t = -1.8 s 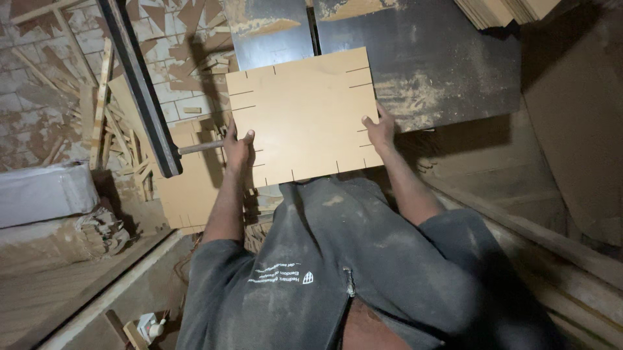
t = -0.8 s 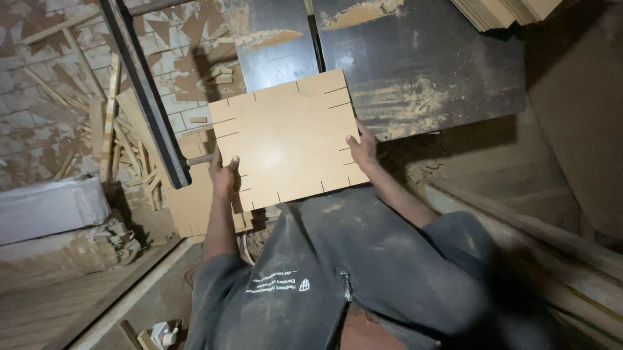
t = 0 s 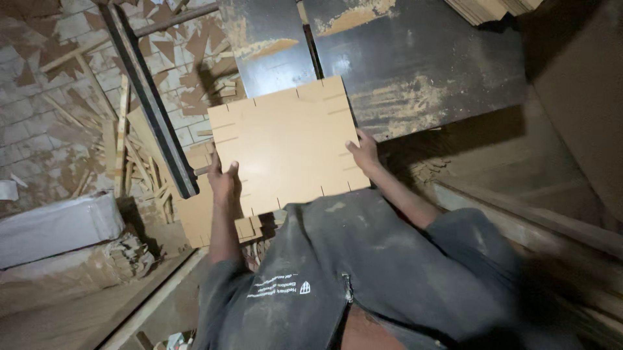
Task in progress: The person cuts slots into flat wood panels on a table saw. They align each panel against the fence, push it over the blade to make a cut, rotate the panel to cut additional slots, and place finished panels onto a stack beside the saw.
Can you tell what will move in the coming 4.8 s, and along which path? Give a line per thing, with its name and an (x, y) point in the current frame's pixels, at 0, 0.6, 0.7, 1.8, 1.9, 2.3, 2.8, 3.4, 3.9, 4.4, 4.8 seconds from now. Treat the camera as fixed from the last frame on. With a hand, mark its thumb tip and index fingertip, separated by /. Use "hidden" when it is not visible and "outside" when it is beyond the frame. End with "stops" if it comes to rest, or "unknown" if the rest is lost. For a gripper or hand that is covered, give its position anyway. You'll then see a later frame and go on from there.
slotted tan wood panel: (287, 146) (279, 174) (280, 184) (210, 202) stops
left hand: (238, 162)/(220, 142) (234, 244)/(228, 241) (241, 256)/(237, 251) (274, 261)/(274, 264) (283, 246)/(285, 248) (286, 232)/(282, 226) (311, 238)/(305, 237) (318, 236)/(309, 232) (311, 244)/(299, 236) (307, 237)/(300, 229) (316, 186)/(311, 180)
right hand: (344, 139)/(350, 120) (305, 165)/(297, 152) (299, 175)/(290, 161) (314, 165)/(315, 157) (354, 134)/(356, 131) (501, 37)/(521, 28) outside outside outside (512, 42)/(504, 33) (500, 69)/(507, 52)

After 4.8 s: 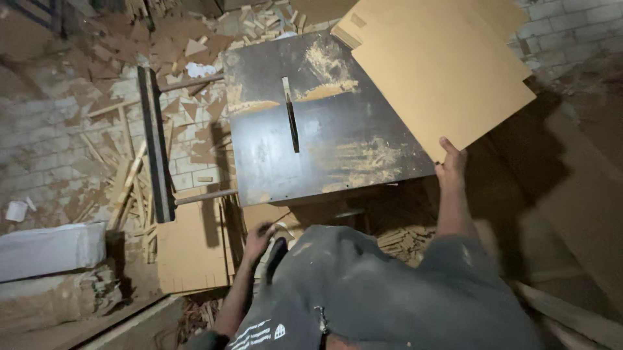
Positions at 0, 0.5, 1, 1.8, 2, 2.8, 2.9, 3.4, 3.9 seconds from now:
tan wood panel: (438, 68) (449, 66) (340, 158) (321, 147) (311, 158) (304, 155) (303, 151) (307, 160) (334, 200)
left hand: (278, 225)/(276, 220) (319, 196)/(321, 189) (287, 172)/(293, 167) (245, 178)/(244, 159) (246, 175)/(236, 156) (254, 171)/(237, 156) (253, 169)/(239, 156) (265, 184)/(244, 165) (296, 225)/(283, 208)
right hand: (439, 135)/(447, 123) (438, 120)/(446, 114) (363, 223)/(370, 210) (354, 150)/(356, 143) (348, 152)/(353, 150) (327, 161)/(333, 158) (325, 161)/(331, 158) (352, 177)/(369, 155) (376, 222)/(388, 203)

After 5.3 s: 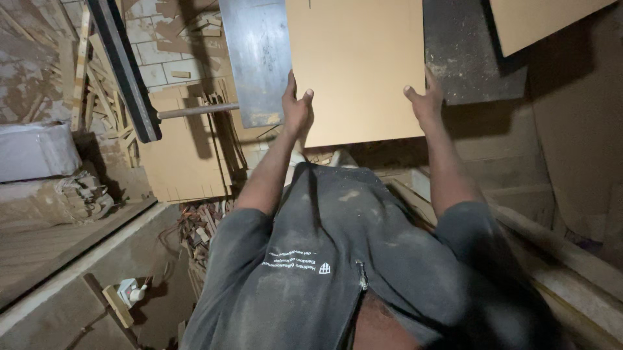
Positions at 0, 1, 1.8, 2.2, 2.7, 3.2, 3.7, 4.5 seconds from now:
tan wood panel: (358, 64) (344, 91) (343, 102) (304, 112) (296, 90) (293, 69) (286, 112) (278, 70)
left hand: (313, 87)/(296, 62) (301, 120)/(284, 98) (298, 130)/(281, 109) (259, 140)/(240, 120) (253, 118)/(235, 94) (251, 98)/(232, 69) (246, 142)/(229, 117) (236, 101)/(219, 74)
right hand: (403, 84)/(423, 58) (389, 118)/(403, 95) (387, 127)/(402, 105) (351, 135)/(362, 112) (343, 112)/(357, 88) (342, 90)/(356, 63) (335, 133)/(348, 110) (327, 89)/(341, 63)

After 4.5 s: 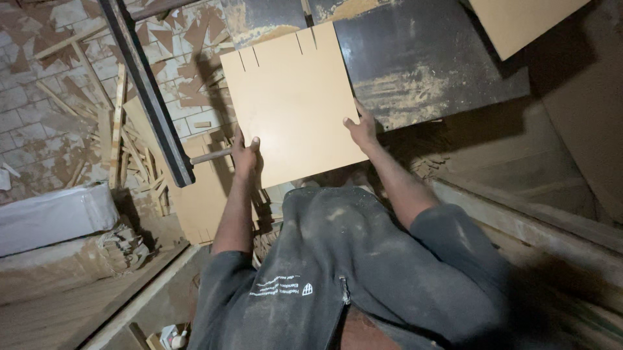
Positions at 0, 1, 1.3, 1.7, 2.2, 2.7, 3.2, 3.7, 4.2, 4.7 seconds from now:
tan wood panel: (295, 105) (317, 152) (293, 155) (313, 99) (360, 139) (374, 124) (371, 108) (366, 88) (370, 124) (357, 117)
left hand: (260, 138)/(243, 117) (279, 192)/(276, 159) (246, 179)/(206, 190) (272, 156)/(242, 141) (321, 165)/(303, 146) (338, 160)/(322, 138) (335, 143)/(318, 122) (330, 117)/(307, 98) (333, 158)/(317, 139) (322, 152)/(303, 132)
right hand: (341, 115)/(351, 90) (296, 132)/(292, 130) (319, 122)/(318, 113) (385, 98)/(381, 95) (406, 146)/(414, 130) (422, 131)/(429, 112) (419, 117)/(427, 96) (414, 93)/(424, 70) (417, 134)/(426, 113) (406, 125)/(412, 104)

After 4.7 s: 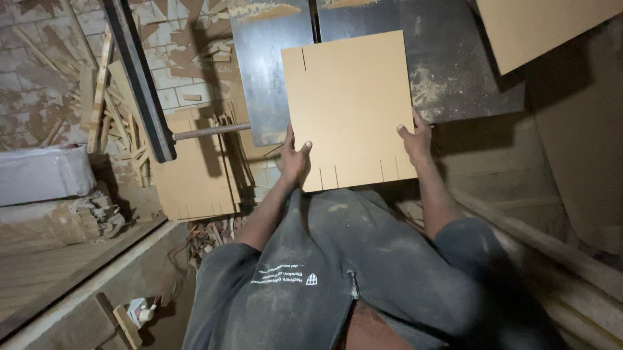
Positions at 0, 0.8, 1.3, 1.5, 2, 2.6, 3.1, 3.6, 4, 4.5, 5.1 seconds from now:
tan wood panel: (350, 112) (349, 106) (308, 128) (306, 125) (301, 97) (304, 131) (294, 124) (289, 96) (295, 124) (303, 103) (318, 102)
left hand: (310, 144)/(293, 121) (308, 133)/(287, 112) (269, 159)/(253, 141) (268, 157)/(253, 136) (264, 128)/(247, 106) (264, 160)/(246, 141) (255, 156)/(239, 132) (250, 128)/(233, 103) (256, 154)/(239, 133) (302, 129)/(280, 116) (244, 99)/(220, 79)
right hand: (399, 127)/(407, 106) (397, 125)/(412, 105) (357, 142)/(366, 121) (356, 139)/(366, 119) (352, 111)/(363, 90) (352, 143)/(360, 123) (342, 135)/(351, 115) (336, 105)/(347, 84) (343, 129)/(353, 106) (346, 110)/(311, 90) (406, 109)/(410, 89)

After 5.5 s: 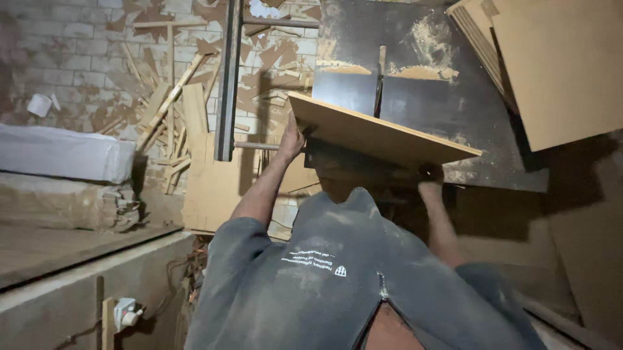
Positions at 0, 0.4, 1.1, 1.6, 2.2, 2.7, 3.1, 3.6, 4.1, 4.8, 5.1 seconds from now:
tan wood panel: (375, 138) (375, 139) (416, 166) (420, 150) (412, 163) (397, 147) (397, 137) (355, 158) (355, 138) (334, 156) (331, 147)
left hand: (311, 122)/(298, 99) (316, 127)/(299, 104) (368, 166)/(358, 146) (373, 150)/(363, 130) (364, 164)/(351, 146) (348, 151)/(339, 131) (351, 138)/(341, 118) (308, 161)/(297, 141) (309, 142)/(301, 122) (287, 161)/(278, 142) (283, 152)/(273, 132)
right hand: (416, 159)/(423, 151) (423, 158)/(427, 155) (462, 185)/(478, 174) (468, 164)/(482, 154) (459, 179)/(472, 166) (444, 162)/(455, 147) (444, 153)/(462, 138) (408, 175)/(417, 161) (406, 152)/(418, 138) (389, 172)/(399, 156) (386, 162)/(395, 146)

